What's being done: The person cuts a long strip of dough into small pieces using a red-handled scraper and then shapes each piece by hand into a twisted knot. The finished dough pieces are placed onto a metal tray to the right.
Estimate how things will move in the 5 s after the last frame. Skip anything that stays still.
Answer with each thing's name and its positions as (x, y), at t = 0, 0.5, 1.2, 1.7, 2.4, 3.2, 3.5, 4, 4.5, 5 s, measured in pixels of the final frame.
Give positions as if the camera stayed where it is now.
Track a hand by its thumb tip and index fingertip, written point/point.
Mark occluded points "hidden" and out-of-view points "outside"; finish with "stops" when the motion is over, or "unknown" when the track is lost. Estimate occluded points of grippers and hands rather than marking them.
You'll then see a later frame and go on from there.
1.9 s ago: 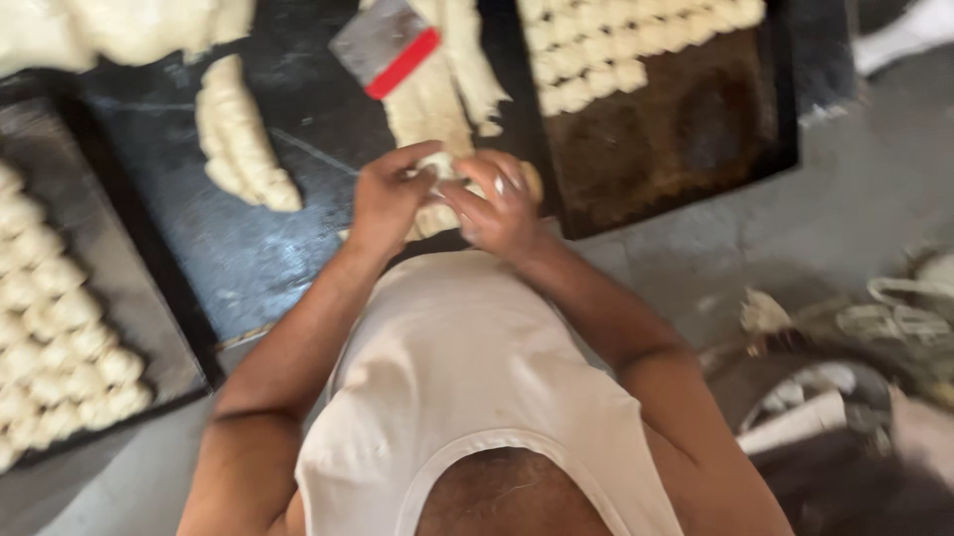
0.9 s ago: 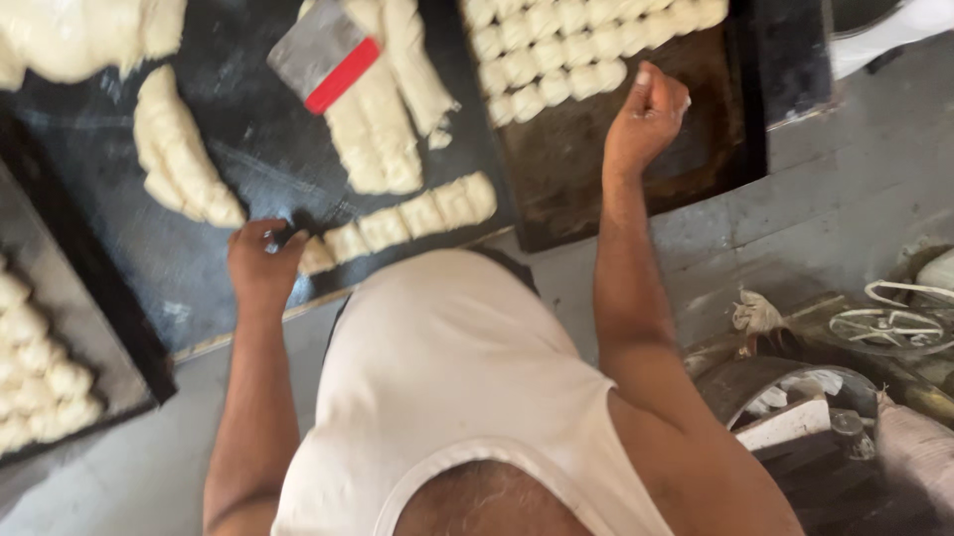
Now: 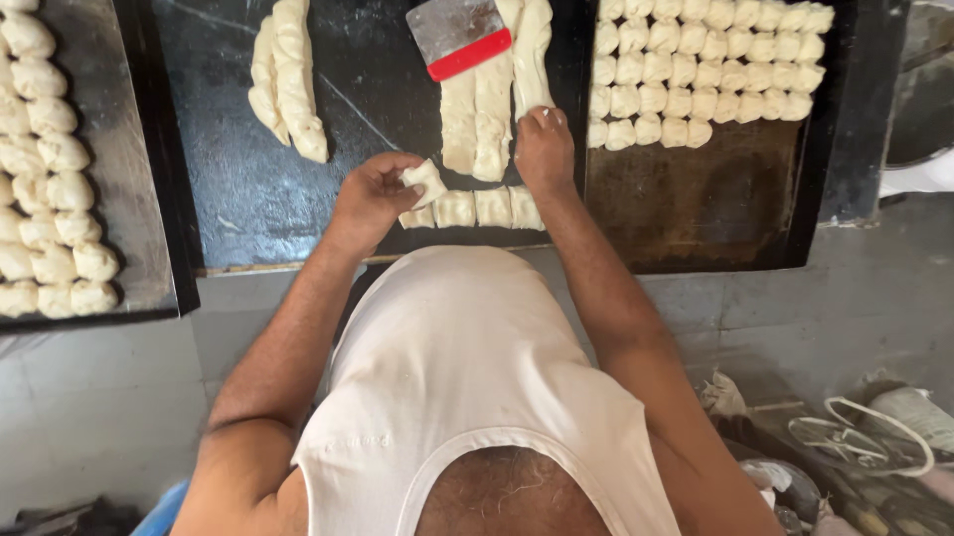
small dough piece: (423, 182) (437, 169) (455, 172) (452, 176) (493, 187) (731, 128) stops
small dough piece: (416, 214) (416, 214) hidden hidden hidden (448, 209) (443, 210) (435, 181) (421, 186) (467, 180)
left hand: (421, 191)/(421, 166) (434, 182)/(429, 154) (453, 177)/(449, 157) (467, 189)/(454, 145) (486, 189)/(506, 178) (441, 201)/(436, 192) (444, 216)/(430, 204) (439, 184)/(432, 161) (421, 188)/(415, 169) (453, 184)/(442, 170)
right hand: (524, 129)/(521, 129) (517, 168)/(509, 144) (463, 198)/(466, 179) (481, 179)/(472, 159) (497, 189)/(509, 166) (815, 131)/(813, 136) (702, 151)/(699, 157) (529, 125)/(534, 110) (532, 123)/(530, 123) (484, 184)/(482, 152)

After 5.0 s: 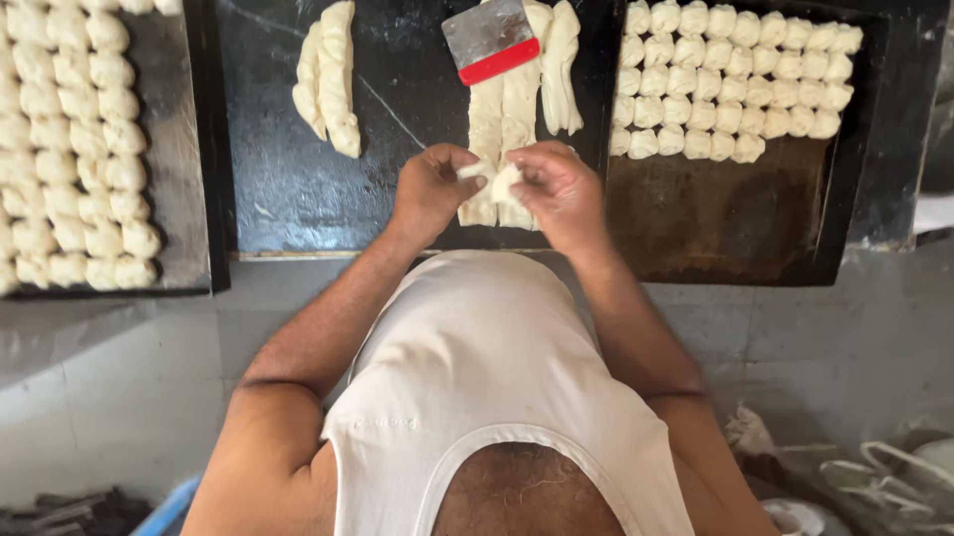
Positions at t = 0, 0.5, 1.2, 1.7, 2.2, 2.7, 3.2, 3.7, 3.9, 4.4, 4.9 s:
small dough piece: (496, 179) (499, 172) (526, 171) (530, 163) (817, 152) (789, 158) stops
small dough piece: (477, 211) (477, 211) (477, 211) (477, 211) (477, 211) (458, 226) (536, 192) (505, 181) (508, 181) (533, 192) (512, 176)
left hand: (481, 182)/(472, 168) (505, 177)/(513, 156) (517, 189)/(523, 158) (513, 179)/(524, 152) (496, 189)/(489, 172) (475, 229)/(465, 218) (545, 194)/(547, 170) (504, 185)/(515, 166) (525, 190)/(527, 168) (530, 200)/(535, 177) (496, 201)/(505, 162)
right hand: (513, 184)/(514, 152) (511, 188)/(518, 173) (536, 172)/(541, 156) (535, 185)/(541, 164) (814, 164)/(848, 157) (844, 162)/(836, 164) (561, 175)/(556, 171) (512, 199)/(519, 190) (544, 175)/(534, 153) (545, 211)/(557, 206) (549, 167)/(542, 165)

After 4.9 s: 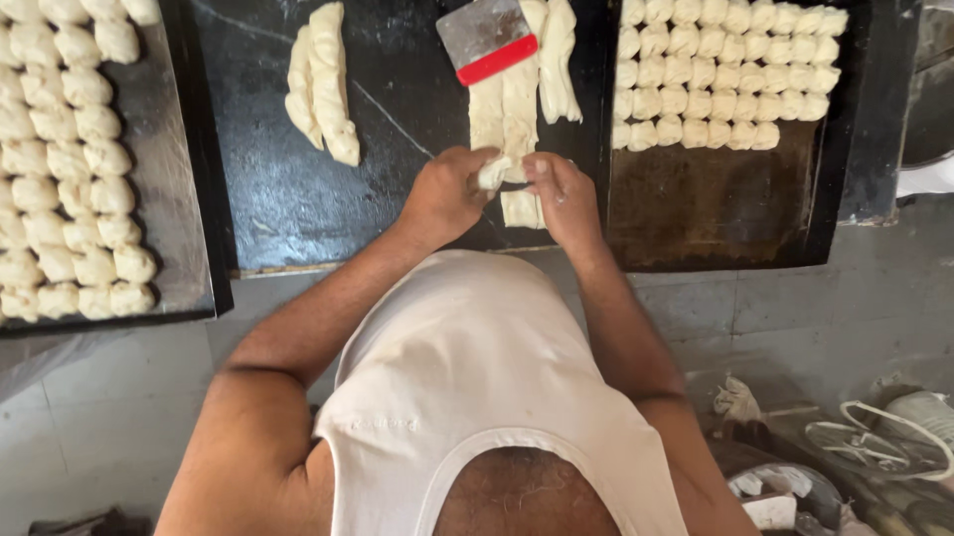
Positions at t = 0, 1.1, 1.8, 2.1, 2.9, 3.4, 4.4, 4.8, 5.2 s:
small dough piece: (501, 170) (640, 158) (798, 119) stops
small dough piece: (520, 208) (520, 208) (520, 208) (520, 208) (496, 206) (505, 181) (574, 188) (501, 174) (529, 185)
left hand: (487, 197)/(493, 157) (485, 172)/(496, 159) (476, 184)/(475, 175) (494, 167)/(491, 158) (498, 204)/(499, 182) (500, 183)/(510, 160) (478, 186)/(477, 165) (508, 192)/(504, 144) (536, 169)/(544, 152)
right hand: (538, 158)/(530, 157) (633, 168)/(655, 142) (829, 117)/(831, 117) (773, 119)/(777, 113) (513, 191)/(509, 178) (515, 198)/(520, 186) (597, 159)/(562, 166) (523, 163)/(532, 156) (555, 197)/(559, 183)

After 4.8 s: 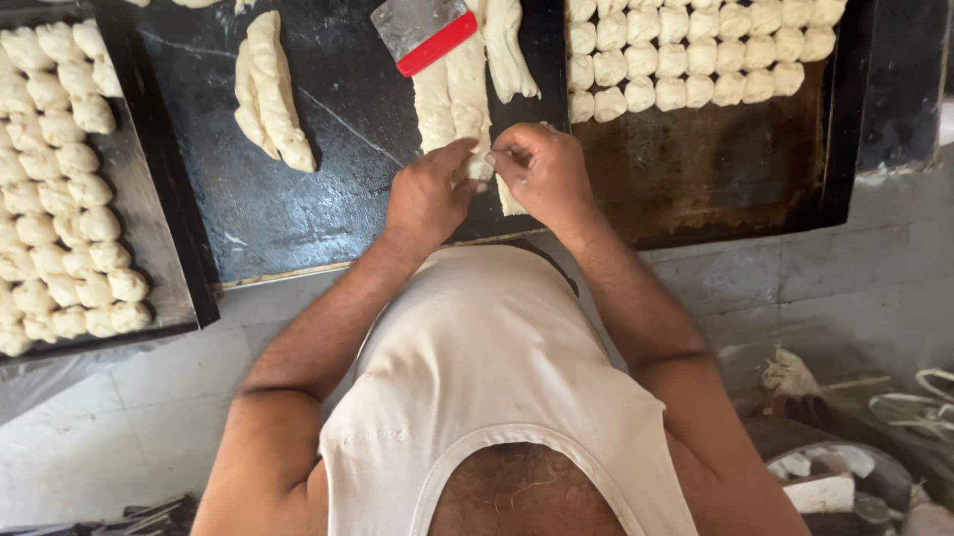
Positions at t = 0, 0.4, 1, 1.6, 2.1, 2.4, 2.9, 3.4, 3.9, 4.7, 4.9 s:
small dough piece: (480, 167) (515, 175) (893, 83) (849, 77) stops
small dough piece: (511, 198) (511, 198) (511, 198) (511, 198) (533, 205) (525, 202) (530, 168) (531, 170) (568, 242) (529, 176) (522, 179)
left hand: (480, 186)/(471, 138) (507, 161)/(516, 142) (483, 167)/(490, 153) (498, 149)/(500, 138) (480, 182)/(482, 173) (516, 199)/(523, 179) (531, 174)/(536, 148) (536, 191)/(527, 123) (481, 159)/(485, 161) (520, 176)/(530, 160) (506, 188)/(530, 168)
right hand: (490, 156)/(499, 148) (525, 189)/(525, 174) (897, 94)/(934, 87) (831, 96)/(837, 87) (557, 216)/(543, 209) (540, 187)/(533, 178) (555, 188)/(556, 175) (537, 176)/(541, 157) (597, 216)/(579, 220) (538, 200)/(535, 186) (528, 190)/(535, 172)

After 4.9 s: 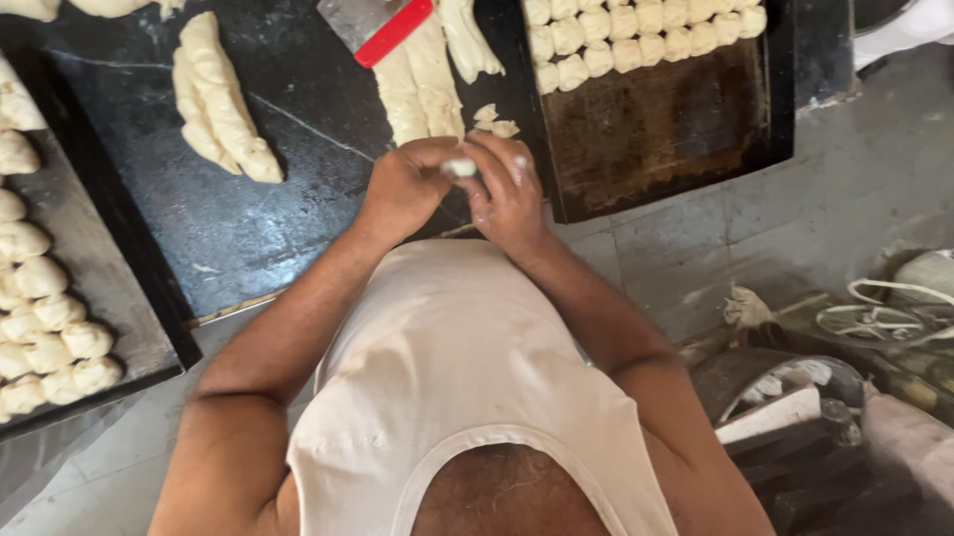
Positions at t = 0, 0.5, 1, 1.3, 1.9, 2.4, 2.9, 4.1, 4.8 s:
small dough piece: (459, 167) (616, 99) (551, 124) stops
small dough piece: (519, 162) (519, 162) (519, 162) (504, 172) (416, 162) (401, 175) (415, 156) (547, 207) (452, 159)
left hand: (445, 178)/(466, 154) (389, 166)/(392, 147) (415, 162)/(416, 146) (419, 171)/(422, 166) (402, 167)/(408, 148) (394, 175)/(390, 154) (413, 165)/(400, 138) (428, 167)/(440, 182) (458, 179)/(428, 147)
right hand: (466, 178)/(469, 157) (621, 108)/(634, 106) (539, 140)/(534, 123) (497, 181)/(497, 166) (493, 166)/(487, 156) (399, 176)/(398, 161) (413, 220)/(403, 200) (579, 225)/(552, 200) (445, 160)/(448, 147)

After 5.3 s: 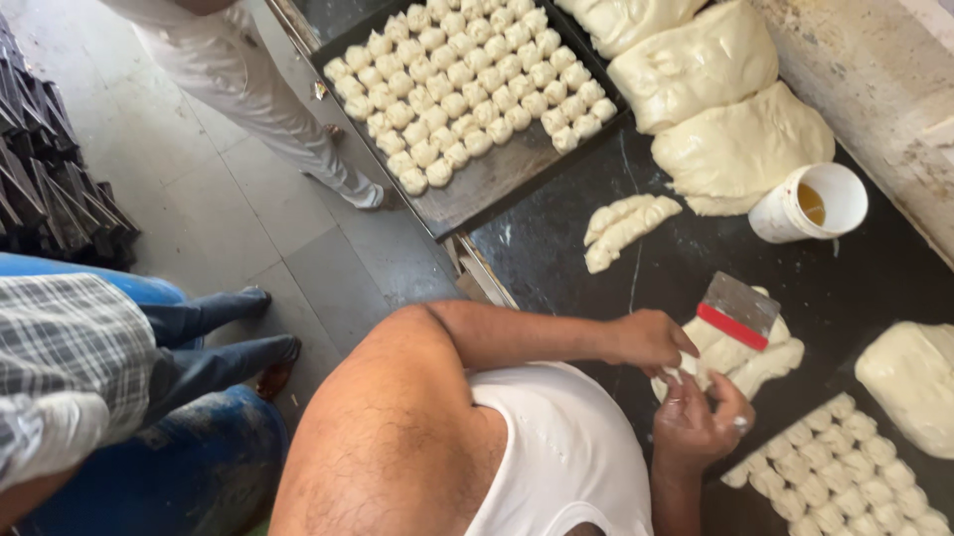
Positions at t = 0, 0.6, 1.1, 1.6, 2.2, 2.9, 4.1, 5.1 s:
small dough piece: (680, 374) (707, 423) (718, 386) (783, 400) (847, 534) (785, 438) stops
long dough strip: (698, 335) (698, 335) (698, 335) (698, 335) (698, 335) (698, 335) (731, 280) (664, 336)
thin ragged dough strip: (768, 365) (768, 365) (768, 365) (768, 365) (768, 365) (818, 335) (800, 300) (800, 300)
left hand: (671, 362)/(690, 357) (614, 298)/(616, 296) (536, 283)/(616, 222) (588, 300)/(589, 285) (659, 336)/(665, 324) (638, 301)/(642, 288) (640, 281)/(634, 272) (626, 321)/(627, 301)
right hand: (672, 379)/(692, 374) (712, 430)/(725, 427) (722, 396)/(737, 393) (753, 414)/(775, 414) outside (758, 337)/(766, 342) (727, 257)/(750, 253) (706, 417)/(726, 414)

